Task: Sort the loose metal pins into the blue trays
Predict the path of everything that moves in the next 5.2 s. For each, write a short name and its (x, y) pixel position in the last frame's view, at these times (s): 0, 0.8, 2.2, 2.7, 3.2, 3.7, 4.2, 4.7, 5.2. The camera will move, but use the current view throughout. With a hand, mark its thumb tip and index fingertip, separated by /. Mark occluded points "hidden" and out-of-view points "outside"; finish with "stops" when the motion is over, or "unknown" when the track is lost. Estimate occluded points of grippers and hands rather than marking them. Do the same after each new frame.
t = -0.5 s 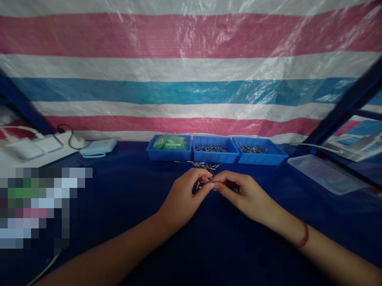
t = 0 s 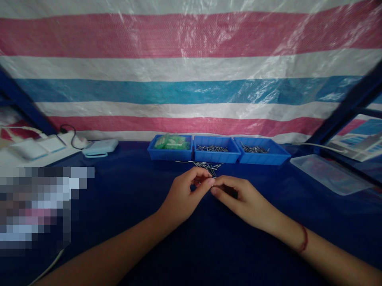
left hand: (211, 180)/(211, 179) (211, 179)/(214, 178) (242, 227)/(252, 214) (211, 191)/(209, 190) (184, 169)/(187, 163) (182, 170)/(186, 168) (206, 177)/(211, 173) (213, 181)/(215, 177) (212, 180)/(217, 183)
right hand: (212, 190)/(208, 194) (214, 186)/(211, 186) (254, 147)/(250, 150) (227, 170)/(224, 176) (219, 177)/(218, 183) (219, 177)/(218, 182) (217, 177)/(214, 174) stops

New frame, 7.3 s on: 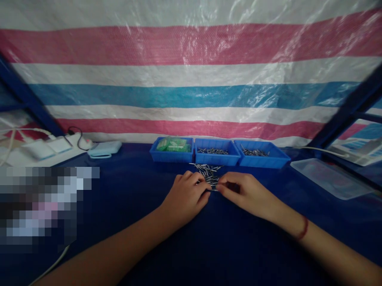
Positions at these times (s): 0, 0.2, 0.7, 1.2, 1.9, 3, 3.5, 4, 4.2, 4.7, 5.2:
thin metal pin: (214, 190) (214, 190) (212, 184) (213, 183) (212, 181) hidden hidden hidden hidden hidden hidden
left hand: (209, 193)/(211, 191) (211, 191)/(209, 192) (208, 181)/(213, 182) (213, 183)/(213, 182) (209, 178)/(212, 176) (197, 183)/(206, 184) (201, 187)/(201, 188) (206, 175)/(207, 179) (209, 178)/(210, 182) (214, 183)/(217, 181) (215, 184)/(215, 182)
right hand: (219, 187)/(218, 193) (218, 188)/(217, 196) (216, 187)/(212, 190) (213, 189)/(209, 192) (216, 185)/(214, 183) (254, 150)/(253, 147) (225, 178)/(219, 173) (218, 179)/(217, 176) (220, 177)/(218, 176) (220, 181)/(216, 181) (221, 183)/(219, 182)

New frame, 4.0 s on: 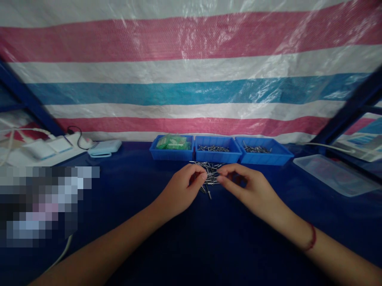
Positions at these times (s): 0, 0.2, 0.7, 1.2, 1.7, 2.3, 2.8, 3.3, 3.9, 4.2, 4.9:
thin metal pin: (215, 172) (218, 172) (217, 178) (217, 179) (211, 178) (259, 134) hidden hidden hidden hidden hidden
left hand: (206, 173)/(207, 177) (209, 176)/(211, 180) (215, 181)/(218, 180) (215, 182)/(216, 180) (212, 180)/(211, 177) (204, 172)/(200, 158) (204, 184)/(209, 184) (209, 192)/(202, 191) (195, 171)/(194, 176) (204, 174)/(204, 180) (212, 179)/(214, 185)
right hand: (219, 177)/(217, 174) (220, 175)/(218, 174) (220, 179)/(217, 179) (222, 181)/(219, 180) (218, 184)/(214, 185) (266, 141)/(262, 142) (238, 159)/(236, 157) (222, 176)/(218, 174) (221, 178)/(217, 176) (217, 178)/(214, 175) (218, 180)/(215, 178)

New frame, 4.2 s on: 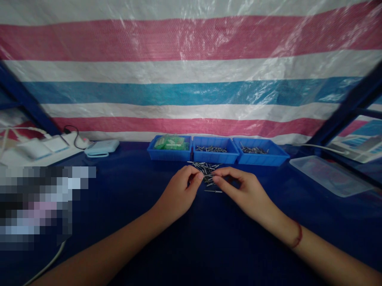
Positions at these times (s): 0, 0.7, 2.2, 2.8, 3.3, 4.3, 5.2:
thin metal pin: (211, 176) (212, 177) (223, 171) (210, 180) (210, 181) (216, 179) hidden
left hand: (201, 174)/(201, 181) (209, 179)/(211, 185) (210, 191)/(209, 191) (209, 179)/(209, 178) (209, 179)/(209, 181) (207, 178)/(212, 181) (220, 201)/(222, 201)
right hand: (214, 178)/(211, 176) (215, 181)/(212, 179) (228, 171)/(225, 171) (213, 186)/(209, 191) (212, 186)/(209, 190) (218, 183)/(216, 182) (242, 155)/(242, 146)

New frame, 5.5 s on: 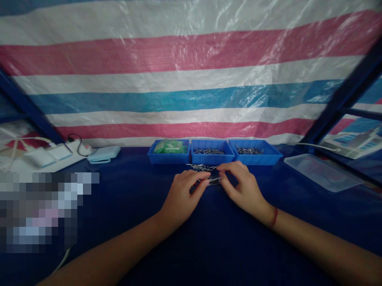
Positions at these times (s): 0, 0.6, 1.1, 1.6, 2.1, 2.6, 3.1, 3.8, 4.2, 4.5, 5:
thin metal pin: (214, 180) (212, 177) (212, 179) (209, 179) (208, 179) (238, 144) hidden hidden hidden hidden hidden
left hand: (206, 181)/(211, 176) (206, 180)/(213, 177) (208, 182)/(213, 181) (207, 182)/(211, 178) (208, 182)/(209, 180) (204, 180)/(205, 173) (203, 179)/(206, 174) (193, 186)/(197, 187) (199, 184)/(201, 185) (206, 184)/(209, 183) (209, 192)/(209, 189)
right hand: (223, 173)/(219, 172) (215, 178)/(213, 179) (215, 181)/(212, 179) (215, 180)/(213, 179) (213, 183)/(209, 182) (244, 150)/(240, 151) (261, 145)/(262, 148) (220, 179)/(214, 180) (219, 180)/(214, 181) (215, 183)/(212, 181) (214, 185)/(211, 185)

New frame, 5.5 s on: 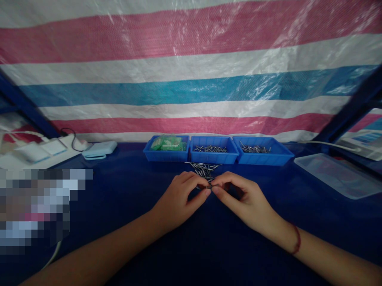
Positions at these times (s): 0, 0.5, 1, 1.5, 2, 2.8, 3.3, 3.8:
thin metal pin: (210, 187) (205, 186) (222, 161) hidden hidden hidden hidden hidden
left hand: (209, 190)/(209, 191) (206, 190)/(206, 189) (204, 189)/(202, 185) (196, 189)/(201, 185) (202, 185)/(204, 188) (208, 193)/(213, 194) (210, 194)/(213, 198) (206, 191)/(210, 190)
right hand: (214, 188)/(211, 187) (215, 188)/(213, 188) (231, 166)/(229, 170) (265, 144)/(264, 142) (216, 188)/(212, 184) (214, 191)/(212, 190) stops

